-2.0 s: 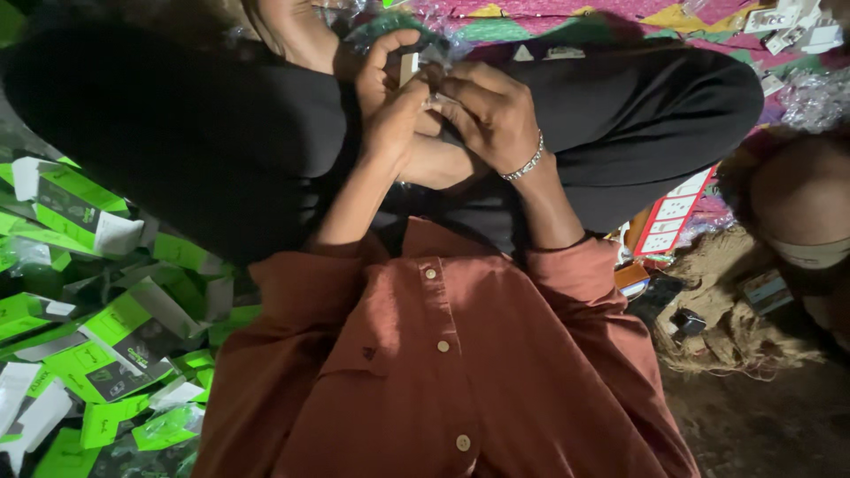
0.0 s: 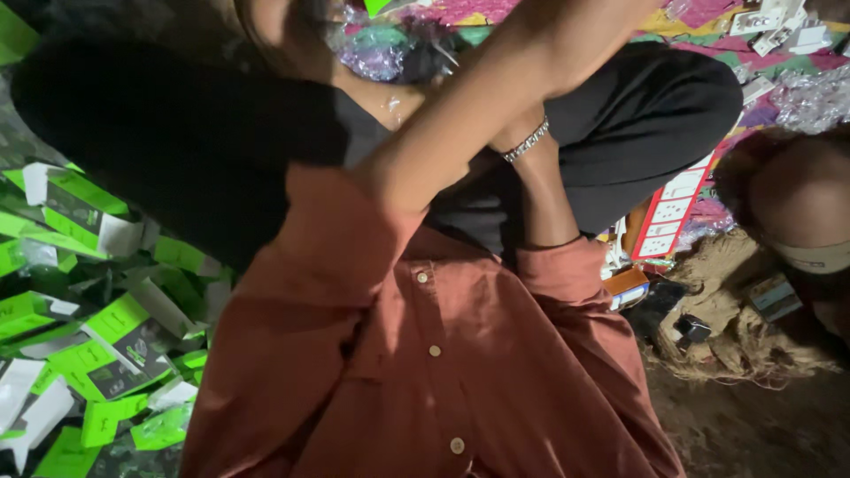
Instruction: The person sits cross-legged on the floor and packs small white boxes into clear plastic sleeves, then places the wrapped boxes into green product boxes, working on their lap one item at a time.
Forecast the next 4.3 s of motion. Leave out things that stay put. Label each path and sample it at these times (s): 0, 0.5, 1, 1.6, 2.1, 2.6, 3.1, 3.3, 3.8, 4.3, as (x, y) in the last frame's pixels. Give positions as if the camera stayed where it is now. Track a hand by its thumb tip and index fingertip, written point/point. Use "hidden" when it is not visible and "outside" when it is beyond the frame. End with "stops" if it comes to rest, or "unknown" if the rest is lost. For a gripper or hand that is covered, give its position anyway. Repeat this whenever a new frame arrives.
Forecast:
small white switch: hidden hidden hidden (429, 50) (428, 64) (420, 61) (435, 68) (434, 64) (428, 57) (428, 68)
thin metal tool: (445, 57) (411, 134) (417, 118) (432, 96) (446, 76) (459, 70) (449, 56) (456, 58) (453, 64) (451, 69)
clear plastic sleeve: hidden hidden hidden (435, 58) (433, 69) (426, 68) (440, 67) (441, 63) (437, 63) (434, 81)
right hand: (455, 82)/(466, 68) (407, 158)/(416, 138) (414, 137)/(418, 119) (475, 87)/(484, 44) (461, 95)/(448, 67) (449, 94)/(455, 71) (446, 85)/(461, 80) (449, 83)/(458, 80) (449, 82)/(457, 64) (448, 87)/(459, 73)

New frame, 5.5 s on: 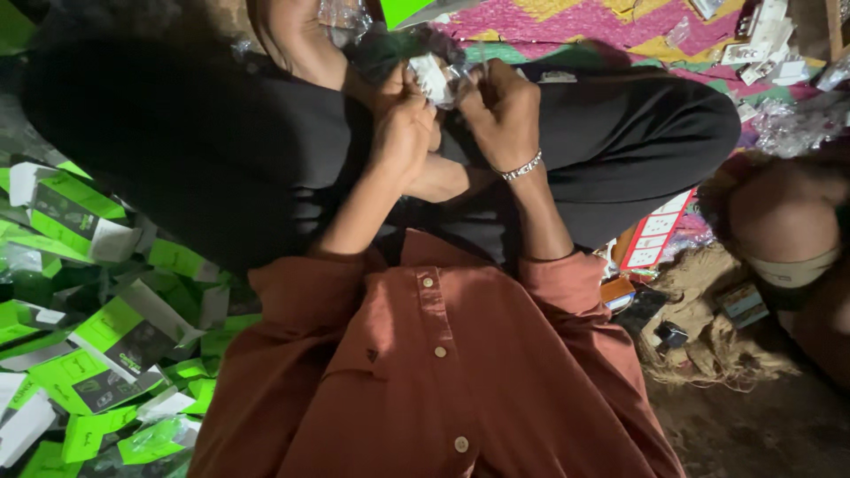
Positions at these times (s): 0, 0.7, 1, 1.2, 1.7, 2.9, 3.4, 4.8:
small white switch: (429, 78) (417, 73) (424, 81) (426, 87) (420, 96) (412, 109) (437, 96) hidden
thin metal tool: hidden (464, 69) (464, 65) hidden hidden hidden (526, 83) (403, 157)
clear plastic sleeve: (450, 81) (452, 78) (461, 81) (453, 85) (440, 96) (435, 111) (480, 84) (403, 180)
left hand: (425, 95)/(426, 53) (416, 82)/(414, 56) (429, 80)/(426, 65) (419, 73)/(417, 75) (392, 60)/(399, 66) (395, 53)/(398, 85) (445, 122)/(447, 82) unknown
right hand: (464, 85)/(472, 90) (433, 86)/(434, 75) (445, 79)/(442, 74) (446, 88)/(449, 85) (438, 109)/(435, 94) (437, 111)/(439, 105) (494, 76)/(488, 69) (404, 176)/(401, 156)

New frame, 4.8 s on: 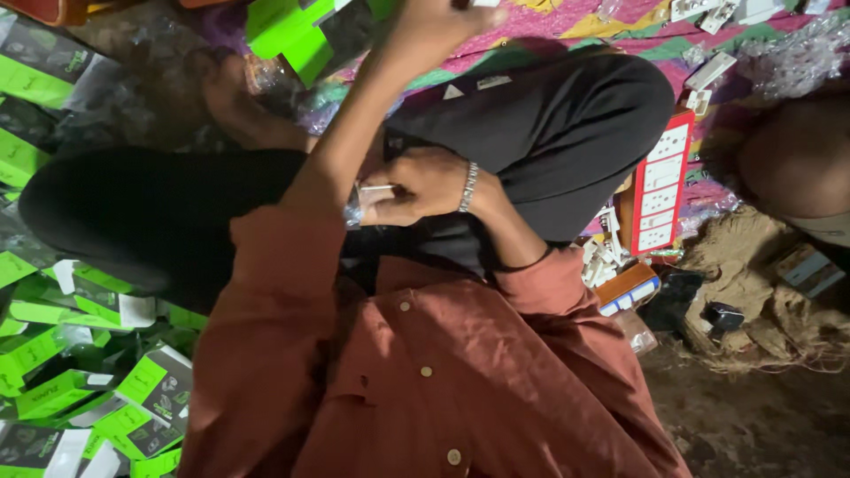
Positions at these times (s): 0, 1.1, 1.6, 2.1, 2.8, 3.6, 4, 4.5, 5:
small white switch: hidden (372, 105) (390, 116) (391, 111) (385, 101) (394, 118) (377, 98) stops
thin metal tool: (377, 189) hidden (438, 108) (426, 106) (410, 104) (437, 90) (430, 93) (421, 98) (412, 102)
clear plastic sleeve: hidden (377, 104) (394, 117) (395, 110) (389, 97) (405, 115) (398, 111) (400, 114) (393, 110)
right hand: (380, 206)/(377, 187) (411, 149)/(406, 137) (401, 127)/(401, 120) (400, 121)/(413, 113) (399, 125)/(412, 114) (421, 103)/(419, 103) (407, 116)/(402, 98) (403, 120)/(413, 117) (390, 129)/(402, 111)

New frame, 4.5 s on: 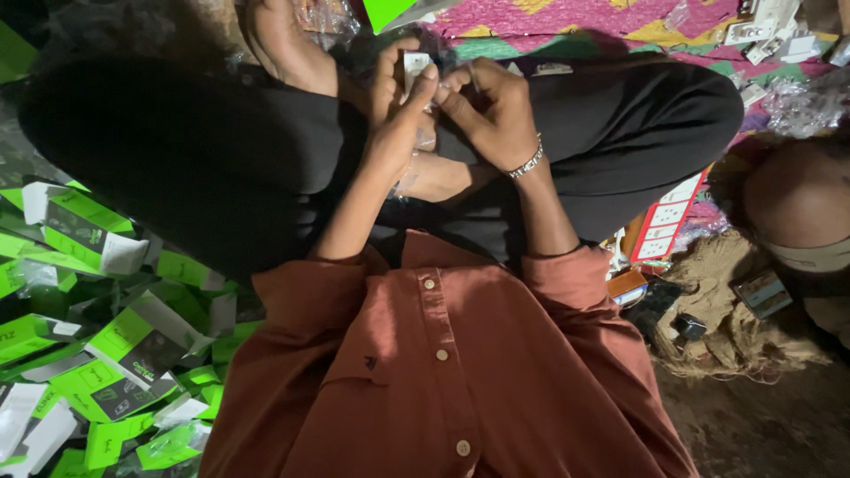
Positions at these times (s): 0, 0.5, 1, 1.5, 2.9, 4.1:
small white switch: (416, 68) (414, 61) (421, 80) (424, 73) (435, 77) (370, 66)
clear plastic sleeve: (438, 84) (430, 78) (441, 79) (446, 75) (452, 62) (435, 73)
left hand: (431, 74)/(421, 43) (426, 75)/(414, 53) (436, 87)/(422, 59) (414, 71)/(405, 43) (425, 73)/(432, 33) (394, 65)/(391, 33)
right hand: (442, 90)/(453, 89) (427, 97)/(441, 81) (441, 83)/(438, 74) (450, 85)/(453, 75) (460, 66)/(463, 83) (457, 90)/(465, 59)

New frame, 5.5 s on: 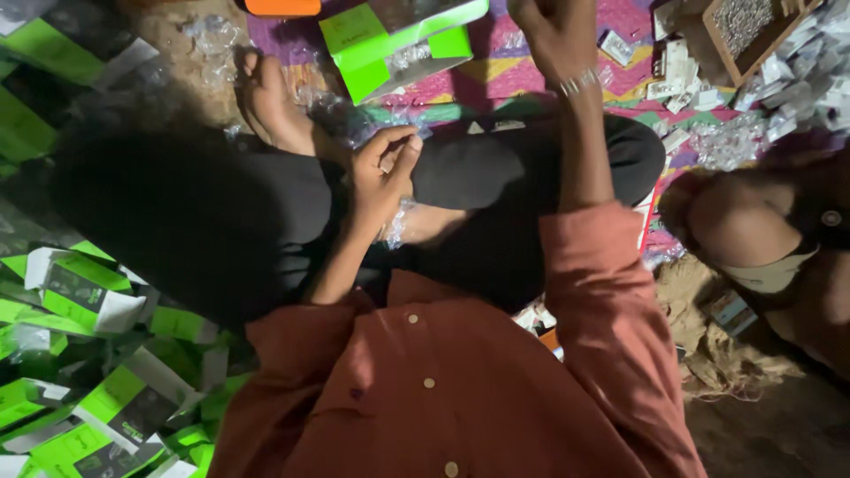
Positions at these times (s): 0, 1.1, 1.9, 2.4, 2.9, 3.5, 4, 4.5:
small white switch: hidden (403, 135) (404, 138) (406, 144) (398, 137) (395, 131) (395, 137) (423, 149)
thin metal tool: hidden hidden (425, 140) (435, 129) (436, 128) (437, 125) (452, 119) (467, 112)
clear plastic sleeve: hidden (410, 131) (408, 133) (409, 139) (408, 135) (406, 133) (406, 136) (435, 132)
left hand: (419, 143)/(417, 128) (400, 136)/(412, 128) (405, 142)/(404, 121) (400, 142)/(406, 121) (414, 144)/(410, 124) (404, 140)/(391, 117) (406, 143)/(390, 116) (430, 159)/(417, 130)
right hand: (519, 6)/(527, 35) (419, 175)/(419, 169) (414, 153)/(423, 150) (426, 142)/(429, 148) (440, 131)/(438, 137) (413, 136)/(418, 130) (420, 139)/(426, 121) (443, 101)/(440, 127)

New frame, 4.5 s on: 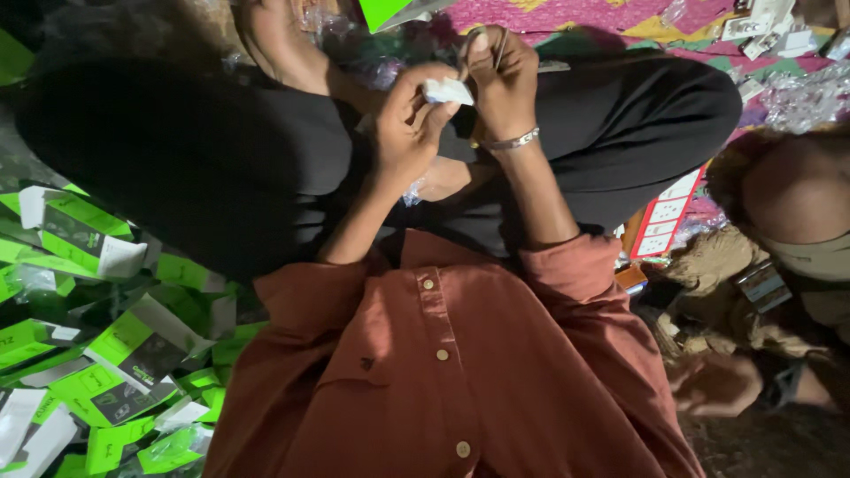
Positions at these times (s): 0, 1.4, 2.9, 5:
small white switch: (448, 92) (422, 67) (432, 59) hidden
clear plastic sleeve: (462, 72) (529, 56) hidden hidden
left hand: (454, 104)/(441, 68) (413, 78)/(408, 50) (423, 26)/(432, 5) (468, 93)/(463, 45)
right hand: (474, 33)/(469, 66) (499, 54)/(507, 62) (474, 52)/(488, 19) outside/(566, 3)

